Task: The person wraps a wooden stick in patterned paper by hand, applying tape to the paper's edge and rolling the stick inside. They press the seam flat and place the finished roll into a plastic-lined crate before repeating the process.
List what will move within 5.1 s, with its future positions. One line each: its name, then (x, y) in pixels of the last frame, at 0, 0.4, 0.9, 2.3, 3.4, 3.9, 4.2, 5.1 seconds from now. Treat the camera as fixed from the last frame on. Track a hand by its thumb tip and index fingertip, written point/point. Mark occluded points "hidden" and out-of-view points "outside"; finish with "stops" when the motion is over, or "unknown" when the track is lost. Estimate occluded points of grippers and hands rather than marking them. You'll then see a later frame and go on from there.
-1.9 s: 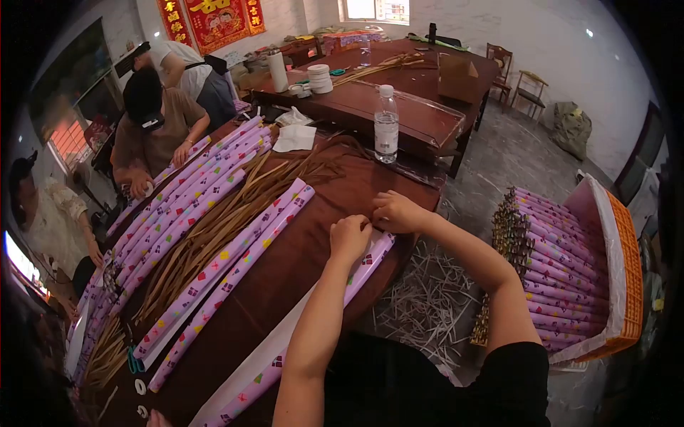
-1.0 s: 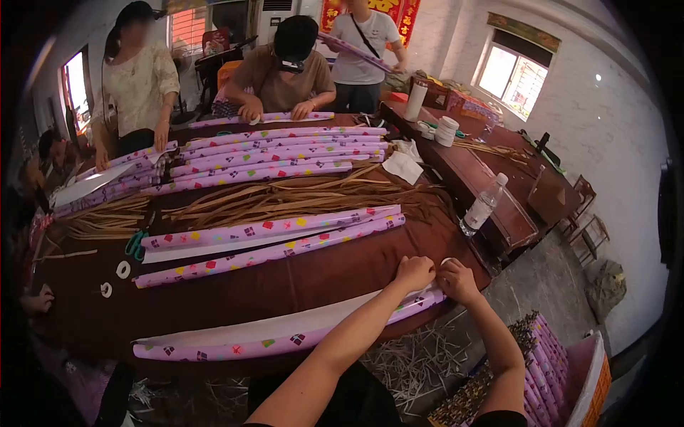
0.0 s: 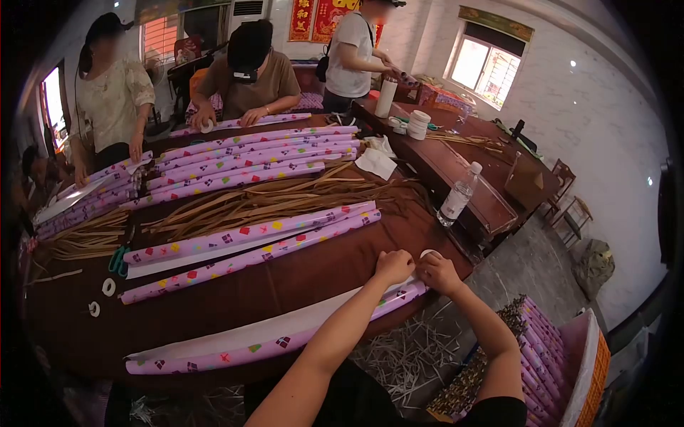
purple patterned paper sheet: (282, 334) (286, 333) (288, 332) (262, 320) (270, 324) (271, 336) (271, 334) (260, 337)
left hand: (413, 267)/(409, 267) (412, 265)/(410, 266) (415, 266)/(412, 266) (405, 276)/(401, 277) (403, 292)/(391, 294) (395, 214)/(418, 228) (388, 213)/(415, 225) (220, 361)/(208, 352)
right hand: (421, 273)/(419, 268) (419, 271)/(417, 267) (423, 271)/(418, 259) (385, 277)/(383, 259) (369, 333)/(362, 328) (371, 335)/(360, 329) (373, 318)/(370, 305) (378, 315)/(372, 298)

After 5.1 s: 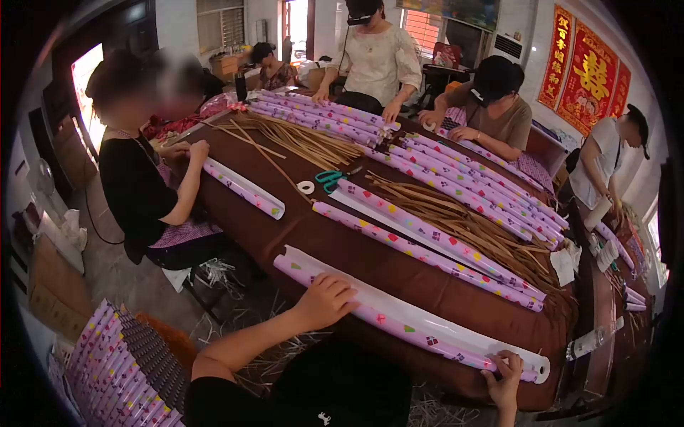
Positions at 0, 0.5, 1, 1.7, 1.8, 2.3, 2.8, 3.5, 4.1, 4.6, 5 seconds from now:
purple patterned paper sheet: (404, 319) (391, 314) (403, 322) (394, 318) stops
white tape backing strip: hidden hidden hidden hidden hidden hidden hidden (290, 243) (290, 242) (300, 227) (300, 227)
left hand: (358, 307)/(357, 295) (346, 303)/(347, 291) (345, 301)/(346, 290) (292, 249)/(285, 230) (290, 248)/(283, 229) (286, 246)/(281, 229) (289, 247)/(279, 227) (288, 248)/(274, 222) (288, 247)/(275, 221) (288, 237)/(278, 218) (287, 234)/(283, 220)
right hand: (482, 376)/(492, 361) (403, 321)/(403, 315) (304, 252)/(303, 245) (304, 252)/(304, 248) (303, 251)/(302, 248) (299, 252)/(301, 250) (298, 251)/(302, 252) (295, 253)/(300, 252) (297, 247)/(301, 244) (302, 237)/(308, 236) (305, 234)/(309, 234)

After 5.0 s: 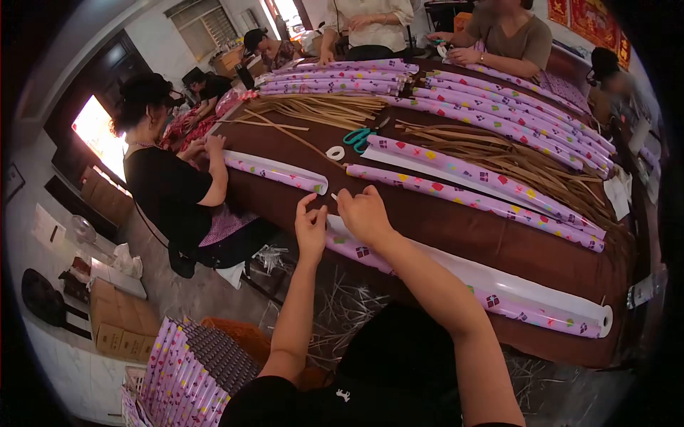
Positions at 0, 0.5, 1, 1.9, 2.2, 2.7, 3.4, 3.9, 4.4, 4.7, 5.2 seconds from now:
purple patterned paper sheet: (454, 272) (473, 284) (443, 271) (457, 277) (460, 280) (462, 279) (451, 281) (471, 285) (503, 292) stops
white tape backing strip: (335, 197) (401, 205) (419, 202) hidden hidden hidden hidden hidden hidden hidden hidden
left hand: (324, 208)/(316, 194) (402, 260)/(407, 246) (432, 285)/(435, 272) (440, 280)/(442, 271) (439, 281)/(440, 272) (435, 295)/(443, 273) (413, 289)/(428, 272) (422, 285)/(446, 275) (435, 291)/(457, 275) stops
right hand: (341, 203)/(345, 202) (388, 151)/(383, 160) (413, 139)/(408, 147) unknown

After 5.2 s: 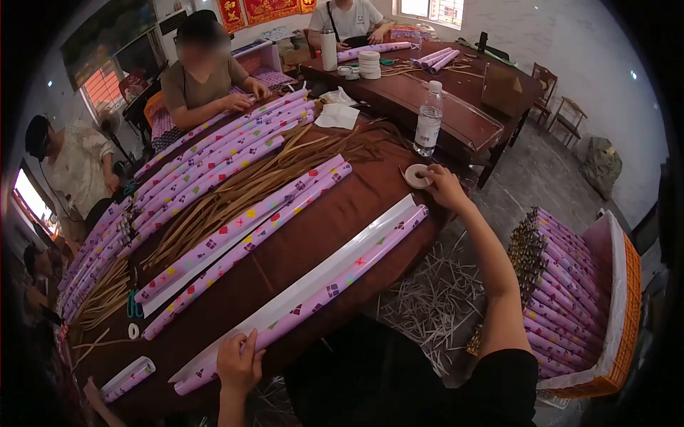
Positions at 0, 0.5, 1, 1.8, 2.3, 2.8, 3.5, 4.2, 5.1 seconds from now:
purple patterned paper sheet: (310, 292) (310, 292) (308, 294) (281, 314) (272, 316) (263, 323) (280, 309) (270, 315) (256, 326)
long thin brown strip: hidden hidden hidden hidden (235, 187) (248, 293) (311, 330) (279, 328) (204, 316)
long thin brown strip: hidden hidden hidden hidden hidden (344, 238) (295, 263) (322, 166) hidden
left hand: (261, 354)/(254, 333) (260, 355)/(255, 333) (261, 353)/(255, 332) (260, 352)/(253, 331) (272, 340)/(262, 320) (270, 341)/(246, 313) (271, 342)/(261, 318) (271, 341)/(261, 317) (273, 343)/(256, 325)
right hand: (428, 187)/(423, 176) (413, 199)/(412, 193) (411, 199)/(409, 195) (329, 188)/(330, 182) (252, 180)/(254, 178) (291, 303)/(269, 293) (462, 376)/(446, 383) (328, 155)/(328, 151) (199, 318)/(207, 324)

